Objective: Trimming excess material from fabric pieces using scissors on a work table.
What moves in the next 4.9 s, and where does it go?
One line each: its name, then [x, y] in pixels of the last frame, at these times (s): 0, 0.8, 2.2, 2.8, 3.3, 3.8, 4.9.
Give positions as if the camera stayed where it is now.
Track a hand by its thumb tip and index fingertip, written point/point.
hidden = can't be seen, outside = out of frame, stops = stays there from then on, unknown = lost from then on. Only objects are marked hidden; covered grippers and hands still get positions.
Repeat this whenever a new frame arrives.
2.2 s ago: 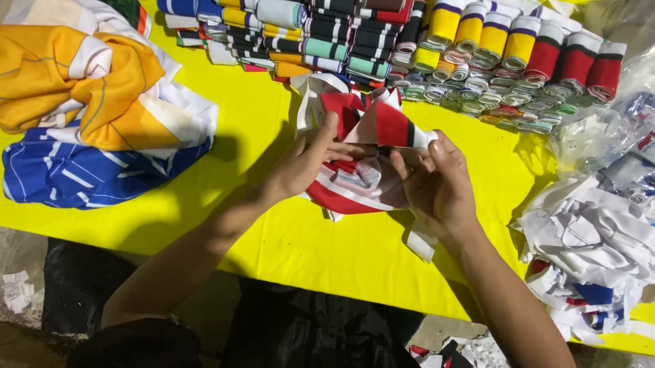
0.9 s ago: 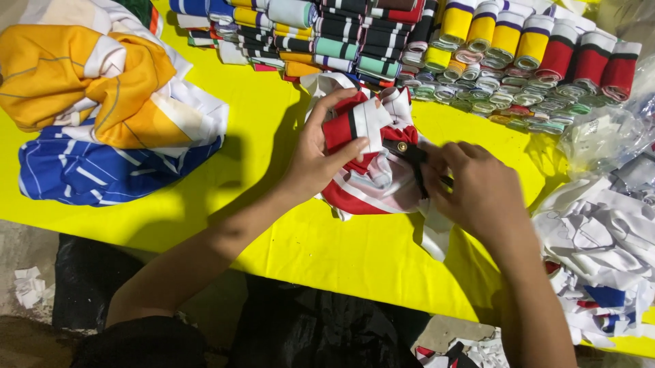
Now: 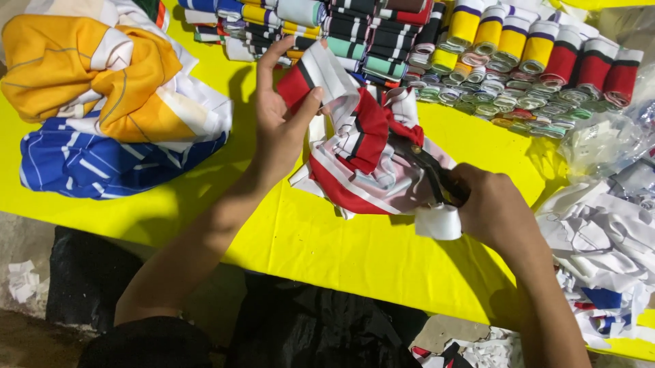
large black scissors with white-wrapped handle: [428, 167] [414, 168] [388, 182] stops
red fabric strip with black stripe and white edge: [312, 84] [326, 95] [334, 108] [336, 110] [337, 110] stops
left hand: [323, 95]/[290, 47] [342, 111]/[312, 55] [358, 128]/[337, 62] [359, 132]/[338, 63] [360, 132]/[338, 63] [362, 134]/[339, 63] [366, 137]/[344, 60]
right hand: [442, 205]/[446, 185] [418, 222]/[419, 216] [396, 241]/[397, 234] [393, 237]/[401, 233] [402, 244]/[398, 235] [395, 240]/[401, 236] [399, 246]/[397, 235]

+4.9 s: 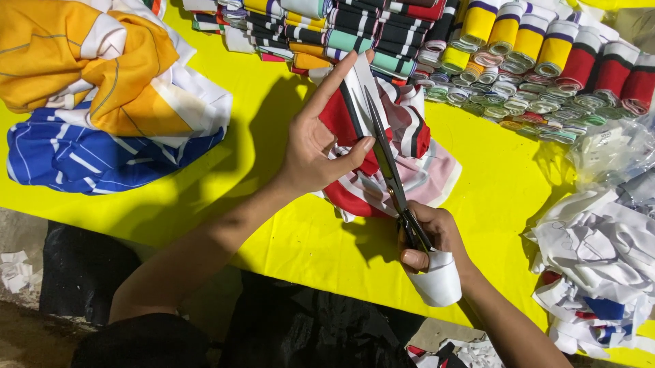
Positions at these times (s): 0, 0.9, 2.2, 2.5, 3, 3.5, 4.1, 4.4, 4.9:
red fabric strip with black stripe and white edge: [346, 112] [344, 113] [350, 120] [350, 121] [351, 123] [354, 124] [355, 124] [350, 106] [350, 123]
left hand: [371, 140]/[351, 57] [372, 139]/[350, 56] [375, 147]/[356, 64] [378, 148]/[359, 62] [380, 151]/[360, 65] [382, 154]/[363, 65] [383, 156]/[365, 66] [361, 124]/[356, 72] [371, 137]/[364, 67]

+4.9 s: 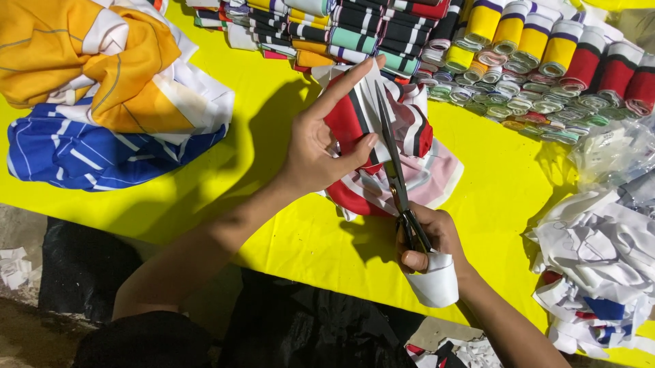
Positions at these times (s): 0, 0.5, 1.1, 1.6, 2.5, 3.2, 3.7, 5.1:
left hand: [375, 135]/[369, 64] [381, 140]/[370, 60] [377, 139]/[368, 57] [380, 140]/[366, 58] [380, 143]/[365, 59] [378, 144]/[367, 58] [381, 150]/[370, 58] [381, 141]/[369, 65]
right hand: [405, 255]/[399, 241] [401, 248]/[400, 240] [397, 246]/[400, 238] [396, 246]/[401, 241] [401, 252]/[395, 235] [394, 245]/[403, 244] [398, 246]/[401, 239] [401, 250]/[397, 244]

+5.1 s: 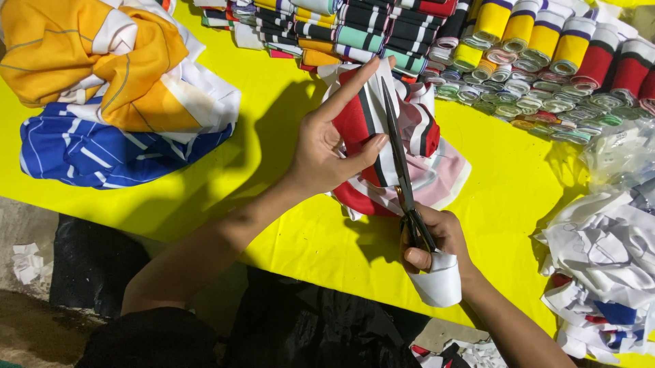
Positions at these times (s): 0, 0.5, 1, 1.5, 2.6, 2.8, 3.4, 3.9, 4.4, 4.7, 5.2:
red fabric strip with black stripe and white edge: [361, 123] [361, 123] [363, 127] [364, 128] [351, 102] [352, 108] [357, 120] [358, 121] stops
left hand: [387, 141]/[375, 65] [385, 142]/[372, 64] [387, 146]/[377, 67] [389, 147]/[378, 65] [368, 108]/[367, 59] [377, 123]/[370, 65] [381, 137]/[366, 59] [384, 139]/[370, 58] [386, 142]/[371, 60] stops
right hand: [406, 251]/[403, 244] [400, 245]/[404, 240] [406, 247]/[405, 243] [398, 246]/[407, 242] [399, 244]/[407, 242] [400, 248]/[407, 245] [406, 255]/[399, 240] [412, 260]/[404, 246] [412, 260]/[384, 217] [411, 258]/[401, 246] [402, 250]/[402, 242]

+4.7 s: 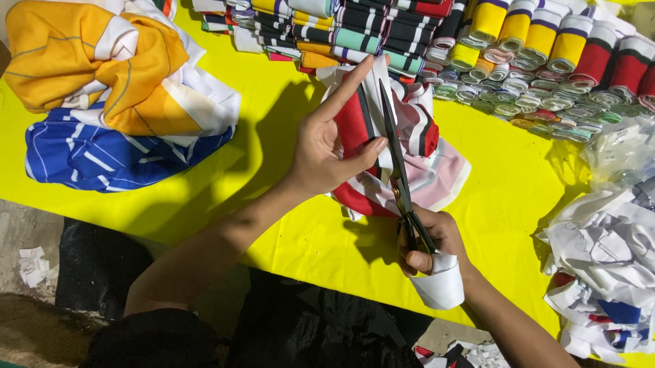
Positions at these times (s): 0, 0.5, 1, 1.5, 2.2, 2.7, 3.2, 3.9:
left hand: [386, 141]/[367, 63] [387, 143]/[368, 62] [388, 143]/[369, 61] [387, 147]/[368, 64] [390, 153]/[370, 66] [385, 152]/[366, 67] [377, 132]/[359, 64] [384, 142]/[368, 70]
right hand: [410, 258]/[401, 246] [402, 250]/[402, 242] [397, 246]/[402, 243] [398, 246]/[404, 244] [402, 247]/[406, 244] [397, 241]/[410, 243] [404, 250]/[406, 246] [401, 249]/[403, 244]

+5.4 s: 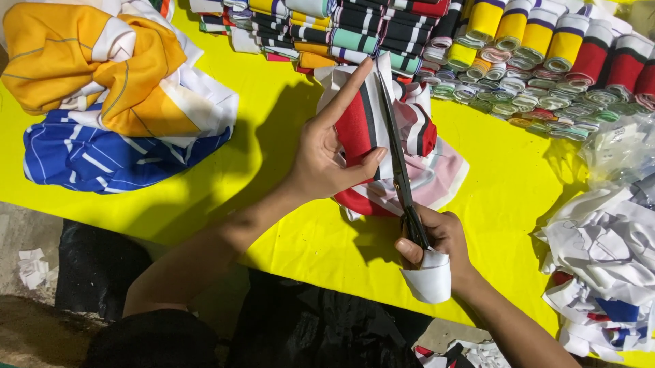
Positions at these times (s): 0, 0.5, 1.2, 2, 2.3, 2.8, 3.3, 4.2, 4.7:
red fabric strip with black stripe and white edge: [361, 128] [349, 109] [356, 122] [358, 122] [361, 125] [361, 126] [346, 107] [356, 124] [362, 129]
left hand: [386, 151]/[367, 68] [368, 122]/[362, 75] [380, 136]/[363, 70] [384, 140]/[364, 71] [386, 145]/[367, 73] [386, 150]/[368, 77] [365, 117]/[357, 69] [383, 138]/[363, 72] [387, 149]/[362, 77]

